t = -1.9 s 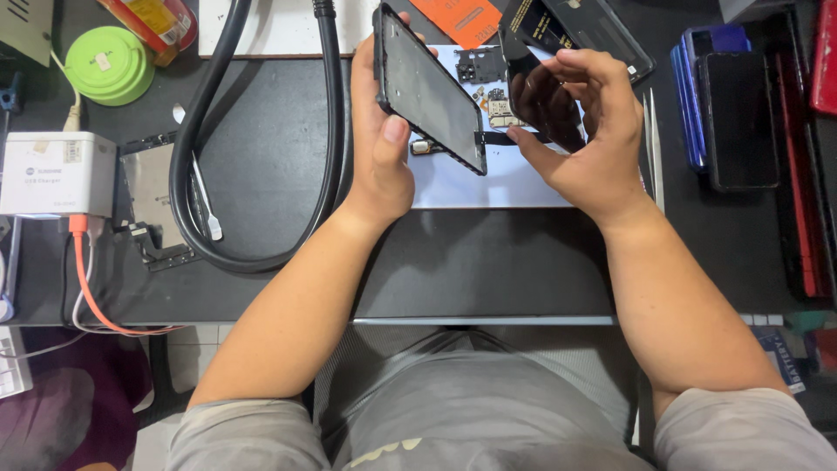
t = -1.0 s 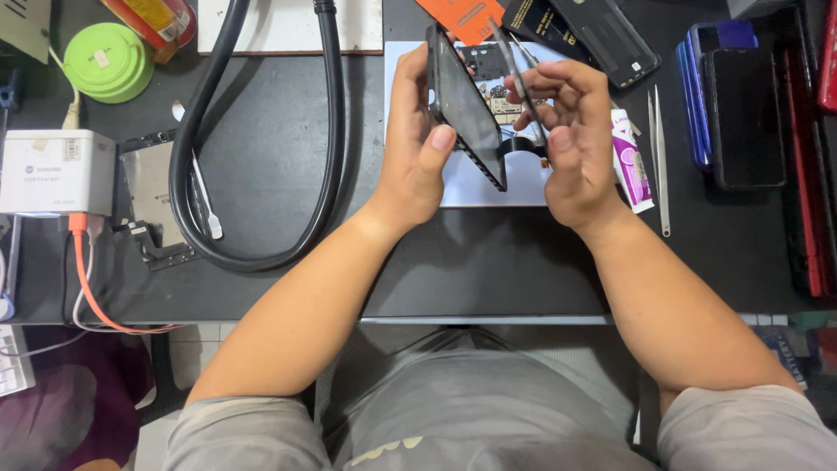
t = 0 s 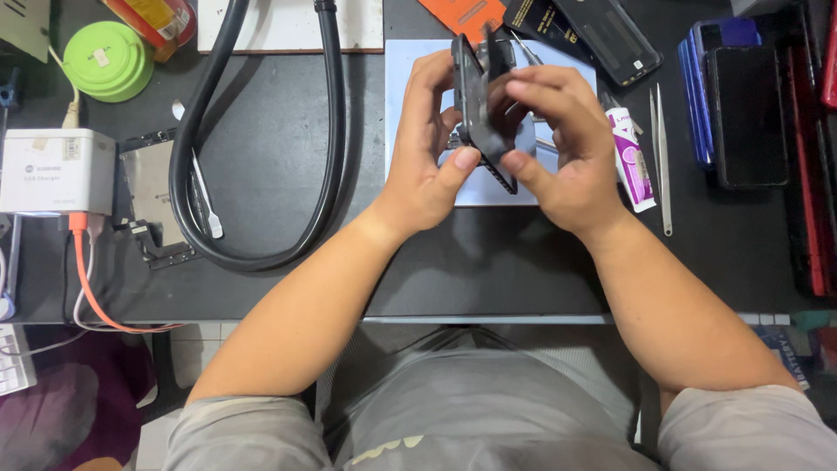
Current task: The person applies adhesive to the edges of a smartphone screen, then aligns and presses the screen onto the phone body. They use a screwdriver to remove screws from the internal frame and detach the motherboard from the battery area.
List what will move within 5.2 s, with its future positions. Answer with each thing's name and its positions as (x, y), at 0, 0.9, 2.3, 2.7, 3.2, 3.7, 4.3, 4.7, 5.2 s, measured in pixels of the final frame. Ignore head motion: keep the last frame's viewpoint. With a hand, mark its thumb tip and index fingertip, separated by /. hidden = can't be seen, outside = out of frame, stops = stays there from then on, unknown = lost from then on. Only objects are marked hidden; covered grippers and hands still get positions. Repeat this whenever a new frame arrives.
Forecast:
black cracked phone screen: (497, 98) (494, 103) (480, 129) (436, 104) (440, 108) (431, 106) (428, 109) (439, 108) (462, 107)
left hand: (476, 159)/(459, 62) (485, 164)/(468, 69) (456, 106)/(483, 68) (376, 73)/(432, 39) (392, 81)/(446, 41) (377, 82)/(451, 54) (368, 83)/(444, 56) (375, 88)/(434, 78) (401, 92)/(450, 90)
right hand: (502, 159)/(515, 94) (496, 177)/(504, 104) (489, 147)/(501, 94) (531, 124)/(513, 172) (516, 156)/(506, 185) (542, 126)/(520, 138) (541, 150)/(518, 151) (546, 154)/(537, 168) (575, 142)/(565, 165)

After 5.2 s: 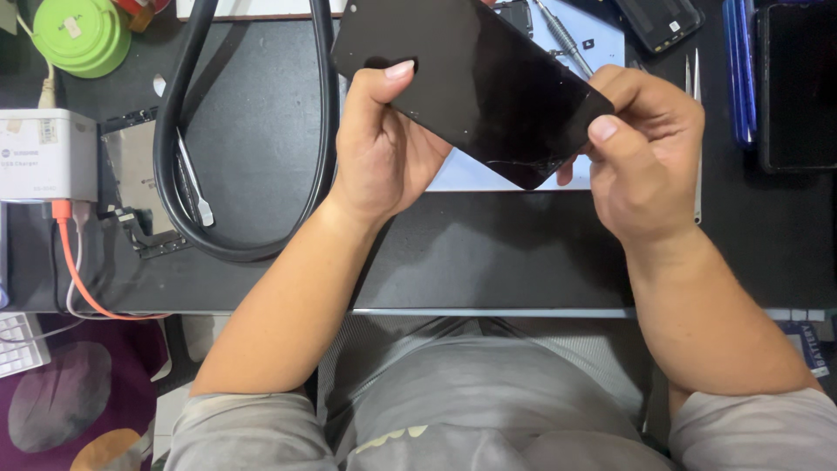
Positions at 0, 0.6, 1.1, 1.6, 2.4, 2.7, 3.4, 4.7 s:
smartphone body with battery: hidden hidden hidden (587, 46) (589, 81) (573, 86) (547, 75) (551, 53)
black cracked phone screen: (471, 81) (470, 72) (489, 103) (594, 64) (583, 121) (571, 127) (547, 100) (552, 100)
left hand: (400, 64)/(458, 60) (403, 61)/(462, 53) (465, 93)/(488, 75) (524, 113)/(514, 65) (504, 104)/(514, 76) (514, 109)/(525, 94) (507, 112)/(511, 93) (476, 91)/(489, 74)
right hand: (601, 122)/(587, 147) (795, 40)/(624, 9) (538, 130)/(534, 121) (556, 111)/(556, 75) (623, 105)/(640, 98) (608, 110)/(622, 111) (541, 118)/(521, 92) (794, 40)/(743, 56)

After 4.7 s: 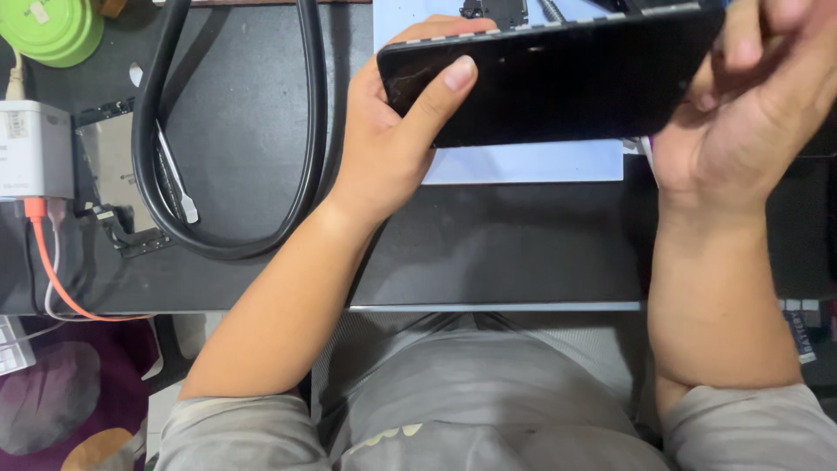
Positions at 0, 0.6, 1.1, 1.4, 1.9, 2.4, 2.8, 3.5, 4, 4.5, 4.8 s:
smartphone body with battery: (549, 29) (574, 108) (568, 102) (548, 37) (540, 39) (533, 40) (526, 42) (551, 68) (511, 78) (488, 67) (486, 54)
black cracked phone screen: (549, 81) (572, 143) (566, 140) (546, 87) (483, 45) (477, 32) hidden hidden hidden hidden hidden
left hand: (467, 72)/(481, 52) (513, 132)/(520, 114) (510, 123)/(520, 107) (470, 70)/(482, 51) (392, 23)/(409, 26) (426, 33)/(421, 14) (489, 121)/(542, 73) (511, 108)/(466, 18) (484, 75)/(492, 91) (460, 75)/(477, 64) (467, 71)/(452, 30)
right hand: (813, 13)/(756, 31) (633, 137)/(661, 99) (624, 119)/(623, 104) outside (761, 1)/(719, 15) (700, 18)/(689, 45) (621, 48)/(546, 33) (576, 76)/(552, 30) (523, 104)/(516, 44) (519, 101)/(530, 24) (526, 90)/(544, 19)

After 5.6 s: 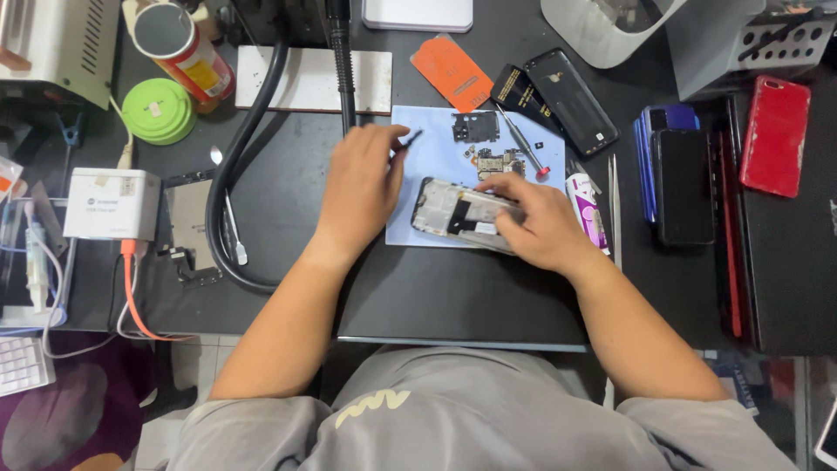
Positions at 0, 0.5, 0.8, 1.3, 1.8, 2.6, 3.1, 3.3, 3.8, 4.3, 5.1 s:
small black speaker module: (409, 140) (437, 165) (452, 165) (496, 195) (523, 177) (510, 215) stops
left hand: (403, 156)/(404, 134) (428, 174)/(437, 162) (444, 193)/(451, 178) (474, 222)/(488, 208) (468, 231)/(476, 200) (471, 227)/(465, 217) (475, 246)/(468, 214) (474, 245)/(471, 213) (475, 244)/(472, 211) (477, 259)/(496, 218) (498, 272)/(500, 226)
right hand: (501, 213)/(483, 184) (468, 253)/(459, 188) (468, 250)/(466, 184) (497, 209)/(494, 188) (531, 201)/(538, 145) (510, 227)/(509, 195) (508, 233)/(505, 204) (508, 231)/(505, 201) (506, 236)/(503, 200) (503, 235)/(506, 206) (531, 177)/(540, 160)

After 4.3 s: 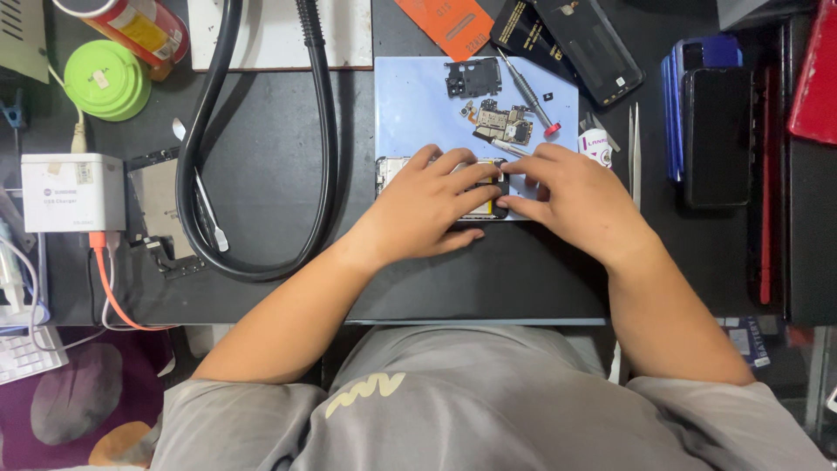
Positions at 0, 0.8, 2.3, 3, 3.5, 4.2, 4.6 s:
precision screwdriver with red cap: (527, 93) (532, 94) (511, 143) (542, 138) (549, 135) (550, 140) (548, 142)
left hand: (475, 236)/(496, 190) (498, 252)/(500, 200) (466, 167)/(466, 156) (467, 161)/(469, 153) (473, 164)/(472, 158) (469, 163)/(468, 164) (471, 169)/(469, 165)
right hand: (504, 207)/(507, 172) (537, 137)/(548, 117) (553, 154)/(541, 135) (556, 141)/(599, 110) (541, 149)/(605, 110) (543, 153)/(608, 118) (542, 153)/(607, 118)

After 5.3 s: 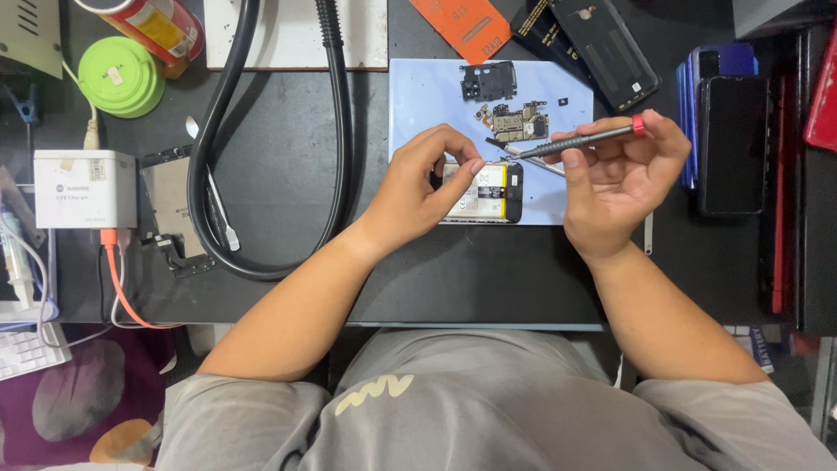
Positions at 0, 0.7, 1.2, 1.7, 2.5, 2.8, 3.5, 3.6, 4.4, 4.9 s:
left hand: (478, 166)/(473, 162) (482, 177)/(475, 169) (485, 181)/(479, 172) (484, 181)/(479, 172) (485, 175)/(493, 165) (492, 189)/(494, 170) (483, 181)/(480, 174) (471, 167)/(465, 167) (482, 177)/(482, 170) (483, 178)/(483, 171)
right hand: (566, 151)/(638, 123) (572, 157)/(648, 132) (567, 160)/(642, 133) (568, 160)/(642, 133) (565, 155)/(630, 118) (566, 153)/(631, 113) (563, 157)/(634, 126) (568, 156)/(640, 125) (568, 161)/(639, 142) (566, 163)/(641, 158)

